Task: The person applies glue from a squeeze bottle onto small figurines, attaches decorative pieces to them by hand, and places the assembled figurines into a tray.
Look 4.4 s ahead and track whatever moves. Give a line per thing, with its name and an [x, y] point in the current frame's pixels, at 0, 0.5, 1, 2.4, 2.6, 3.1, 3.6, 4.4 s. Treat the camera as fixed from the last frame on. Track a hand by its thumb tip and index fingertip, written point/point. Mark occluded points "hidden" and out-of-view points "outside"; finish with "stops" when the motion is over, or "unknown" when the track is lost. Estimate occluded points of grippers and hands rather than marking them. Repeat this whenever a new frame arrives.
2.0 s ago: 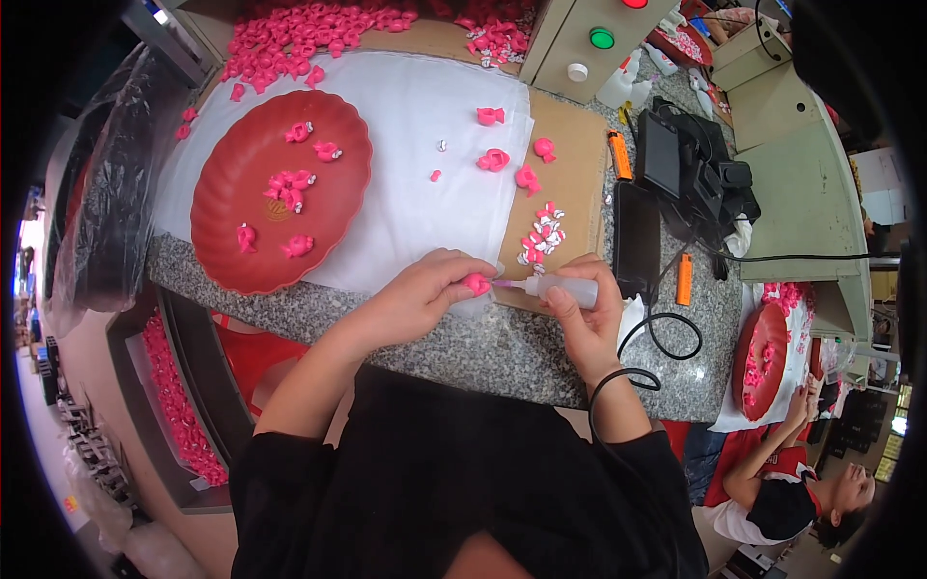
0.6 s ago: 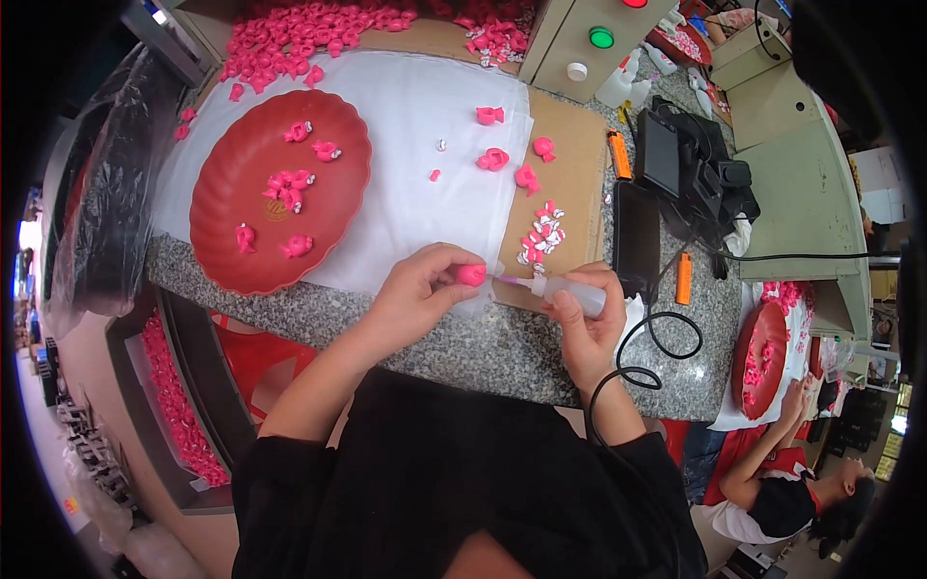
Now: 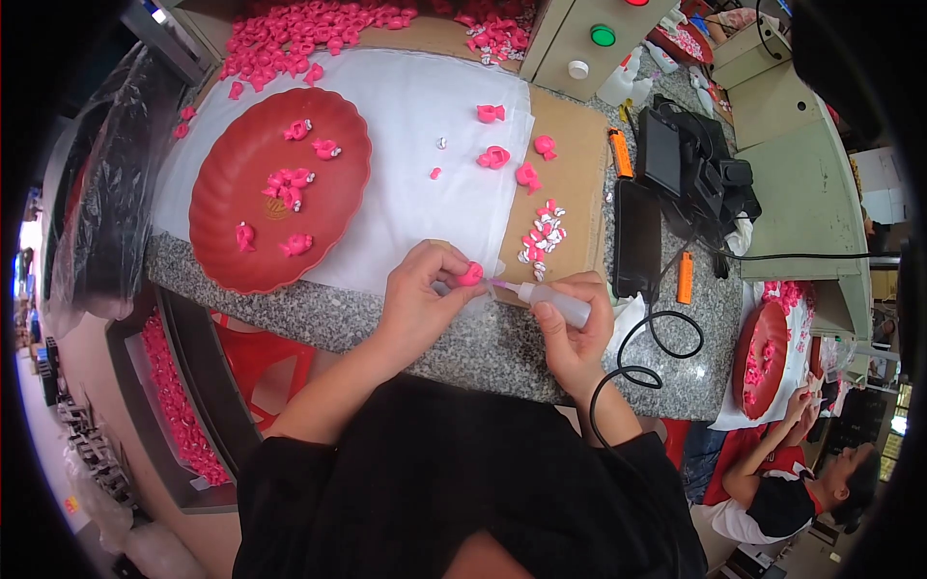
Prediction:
glue squeeze bottle: [555, 303] [599, 271] [615, 267] [578, 278] [561, 289] [552, 293] [536, 308] [534, 310]
pink figurine: [469, 274] [472, 280] [477, 278] [494, 286] stops
small silver decorative piece: hidden hidden hidden [532, 274] [514, 282] [506, 286] hidden hidden
left hand: [478, 292]/[465, 276] [489, 297]/[473, 283] [487, 297]/[486, 265] [488, 283]/[499, 272] [490, 285]/[499, 272] [494, 292]/[499, 276] [496, 296]/[501, 283] [501, 302]/[502, 287]
right hand: [542, 307]/[560, 290] [594, 281]/[598, 254] [593, 266]/[593, 263] [542, 274]/[543, 274] [521, 286]/[523, 284] [516, 287]/[516, 289] [513, 288]/[507, 295] [516, 289]/[506, 297]

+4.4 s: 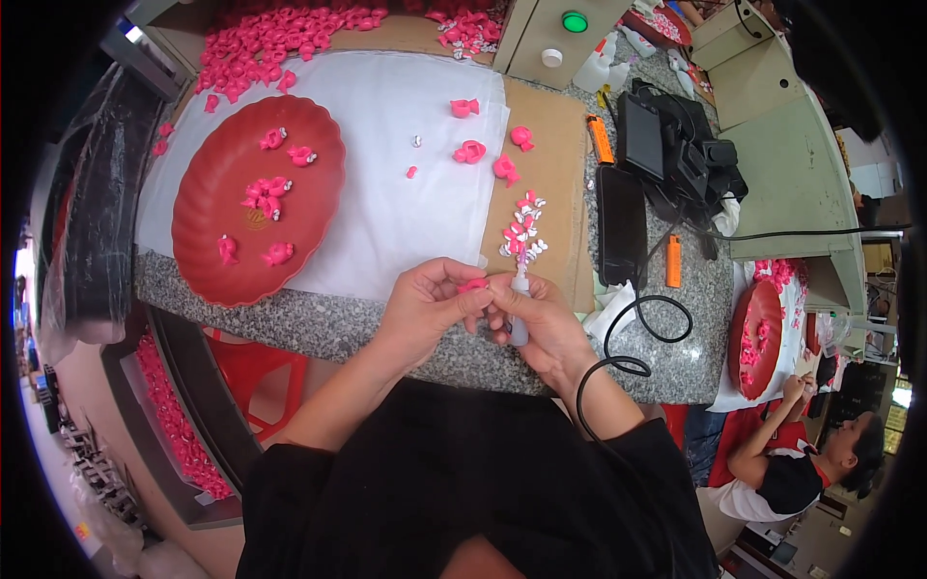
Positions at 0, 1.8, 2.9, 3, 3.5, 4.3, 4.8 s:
glue squeeze bottle: [519, 303] [558, 255] [537, 300] [536, 300] [537, 299] [543, 293] [557, 282]
pink figurine: [472, 287] [257, 233] stops
pink figurine: [469, 151] [468, 260] [455, 264] [455, 263] [455, 262] [454, 262] [458, 272]
left hand: [485, 297]/[485, 281] [475, 276]/[483, 255] [463, 277]/[460, 257] [464, 275]/[461, 257] [463, 276]/[458, 256] [462, 278]/[460, 258] [458, 285]/[475, 264]
right hand: [499, 282]/[490, 291] [564, 264]/[561, 243] [519, 307]/[542, 284] [518, 308]/[540, 288] [517, 306]/[542, 285] [525, 301]/[545, 279] [543, 290]/[558, 270]

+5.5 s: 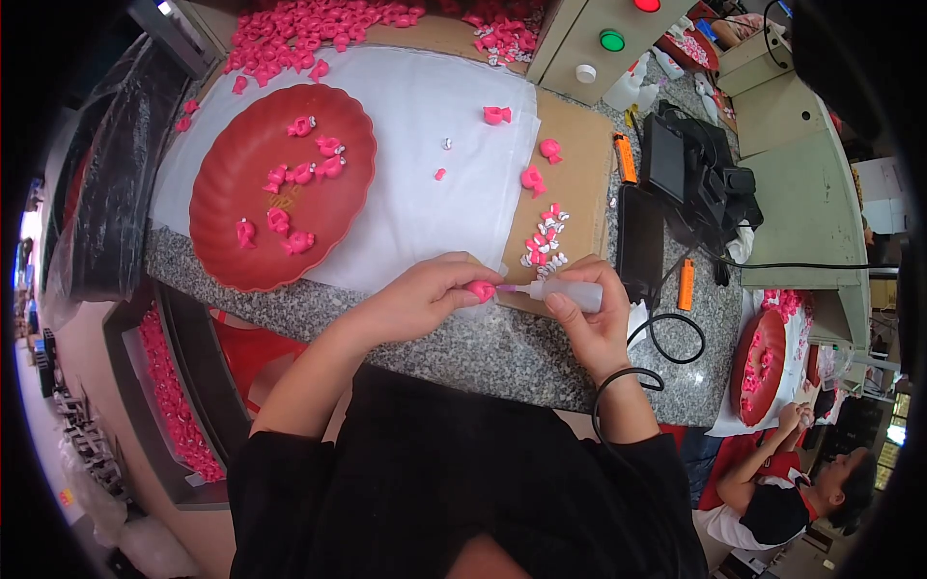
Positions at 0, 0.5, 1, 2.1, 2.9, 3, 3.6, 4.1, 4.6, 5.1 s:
glue squeeze bottle: [568, 294] [568, 299] [568, 299] [604, 263] [590, 279] [577, 294] [562, 307] [547, 313] stops
pink figurine: [481, 289] [481, 287] [480, 283] [489, 285] [501, 293] [507, 294] [503, 295] [500, 301] stops
small silver decorative piece: hidden hidden hidden hidden [552, 276] [537, 291] [519, 293] hidden hidden hidden
left hand: [480, 299]/[500, 282] [475, 297]/[500, 279] [476, 295]/[499, 276] [502, 304]/[496, 291] [509, 309]/[515, 283] [509, 305]/[517, 281] [507, 299]/[512, 283] [502, 304]/[510, 290] [505, 314]/[511, 295] [508, 311]/[511, 292]
right hand: [548, 299]/[568, 283] [548, 307]/[567, 287] [551, 304]/[568, 287] [604, 256]/[606, 244] [559, 282]/[560, 277] [543, 300]/[545, 289] [527, 303]/[526, 294] [526, 298]/[520, 301] [523, 305]/[511, 308] [523, 301]/[513, 307]

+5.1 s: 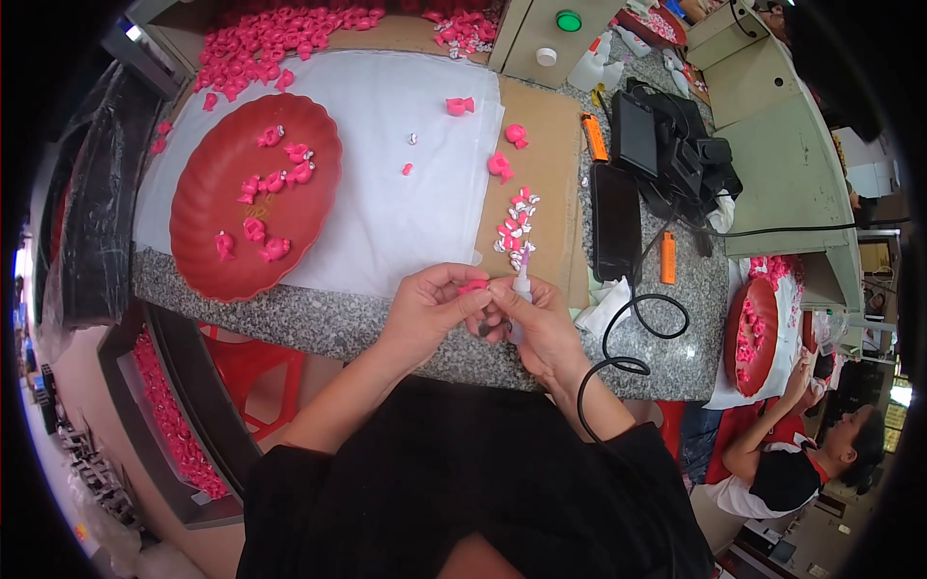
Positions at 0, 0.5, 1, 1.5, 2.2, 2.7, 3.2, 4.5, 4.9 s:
glue squeeze bottle: [520, 301] [535, 302] [547, 282] [558, 275] [560, 276] [536, 300] [537, 299] [542, 292] [547, 282]
pink figurine: [474, 287] [455, 279] [228, 210] stops
pink figurine: [500, 166] [500, 166] [500, 166] [487, 179] [449, 262] [452, 265] hidden [448, 267] [449, 270]
left hand: [485, 299]/[488, 280] [435, 272]/[472, 275] [468, 198]/[460, 163] [500, 197]/[490, 169] [460, 283]/[453, 261] [459, 283]/[449, 263] unknown
right hand: [500, 287]/[491, 294] [534, 265]/[516, 286] [553, 261]/[532, 258] [573, 265]/[559, 248] [555, 276]/[559, 259] [518, 307]/[541, 284] [518, 305]/[540, 285] [525, 300]/[544, 280] [533, 290]/[550, 270]

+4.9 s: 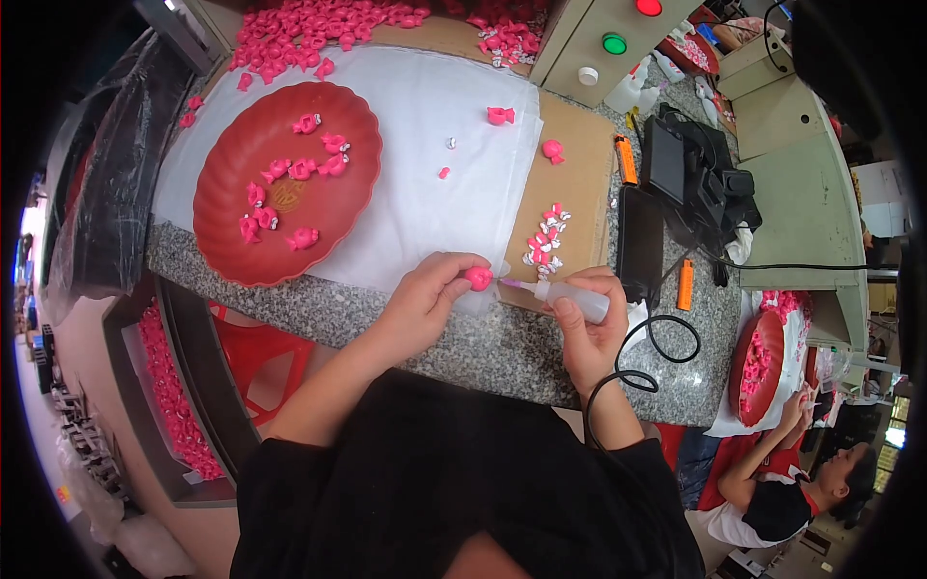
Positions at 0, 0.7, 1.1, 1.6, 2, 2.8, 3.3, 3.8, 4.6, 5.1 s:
glue squeeze bottle: [572, 298] [569, 292] [567, 301] [558, 308] [588, 280] [600, 259] [580, 260] [550, 298] [528, 321] [525, 320]
pink figurine: [477, 278] [481, 283] [479, 278] [476, 275] [476, 275] [486, 288] [493, 290] [494, 292] [490, 302] [486, 296]
small silver decorative piece: hidden hidden hidden hidden hidden hidden [551, 263] [510, 290] hidden hidden
left hand: [466, 282]/[482, 267] [472, 287]/[488, 272] [470, 284]/[485, 268] [475, 297]/[469, 277] [476, 296]/[468, 279] [497, 307]/[486, 290] [498, 306]/[503, 274] [502, 303]/[503, 280] [496, 312]/[503, 293] [495, 309]/[503, 290]
right hand: [558, 305]/[575, 287] [551, 298]/[570, 284] [551, 306]/[570, 291] [540, 316]/[562, 297] [584, 286]/[592, 263] [582, 262]/[585, 258] [561, 266]/[569, 264] [517, 295]/[517, 292] [512, 303]/[506, 308] [511, 297]/[502, 306]

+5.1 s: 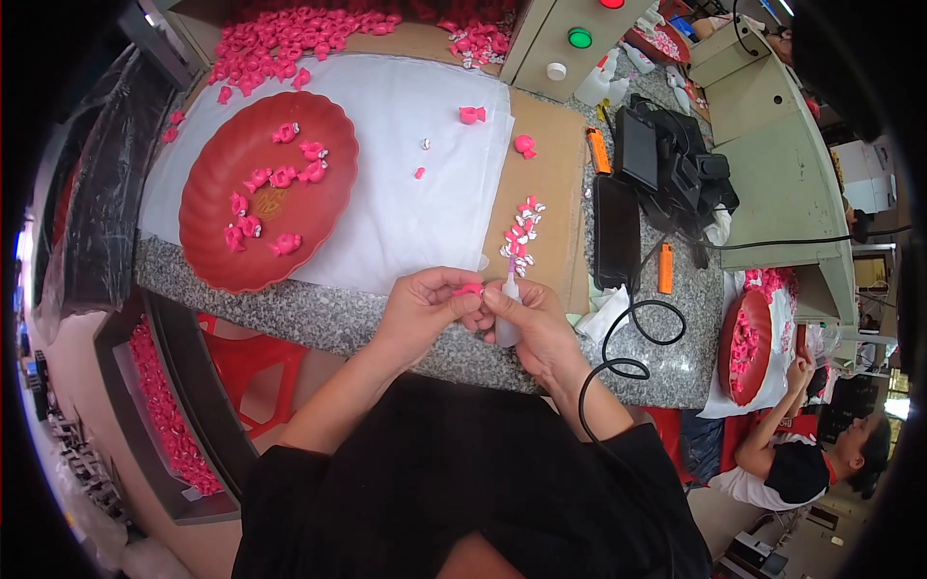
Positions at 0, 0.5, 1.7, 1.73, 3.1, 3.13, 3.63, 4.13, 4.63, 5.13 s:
glue squeeze bottle: [507, 311] [528, 301] [570, 273] [570, 273] [540, 304] [540, 304] [545, 298] [549, 296] [546, 287] [544, 287]
pink figurine: [468, 291] [445, 276] [271, 202] stops
pink figurine: [471, 114] [471, 114] [476, 240] [473, 249] [457, 272] [457, 272] [458, 273] [459, 278] [464, 290] [463, 291]
left hand: [478, 303]/[484, 284] [433, 275]/[463, 269] [482, 254]/[485, 232] [482, 269]/[485, 246] [470, 287]/[464, 260] [471, 287]/[464, 261] [466, 291]/[460, 269] [460, 293]/[468, 267] [465, 302]/[479, 281] [459, 305]/[477, 283]
right hand: [492, 290]/[484, 300] [531, 268]/[511, 285] [571, 276]/[568, 263] [574, 275]/[570, 263] [523, 312]/[544, 290] [525, 311]/[545, 290] [531, 304]/[548, 285] [535, 305]/[551, 285] [532, 293]/[547, 274] [529, 293]/[545, 274]

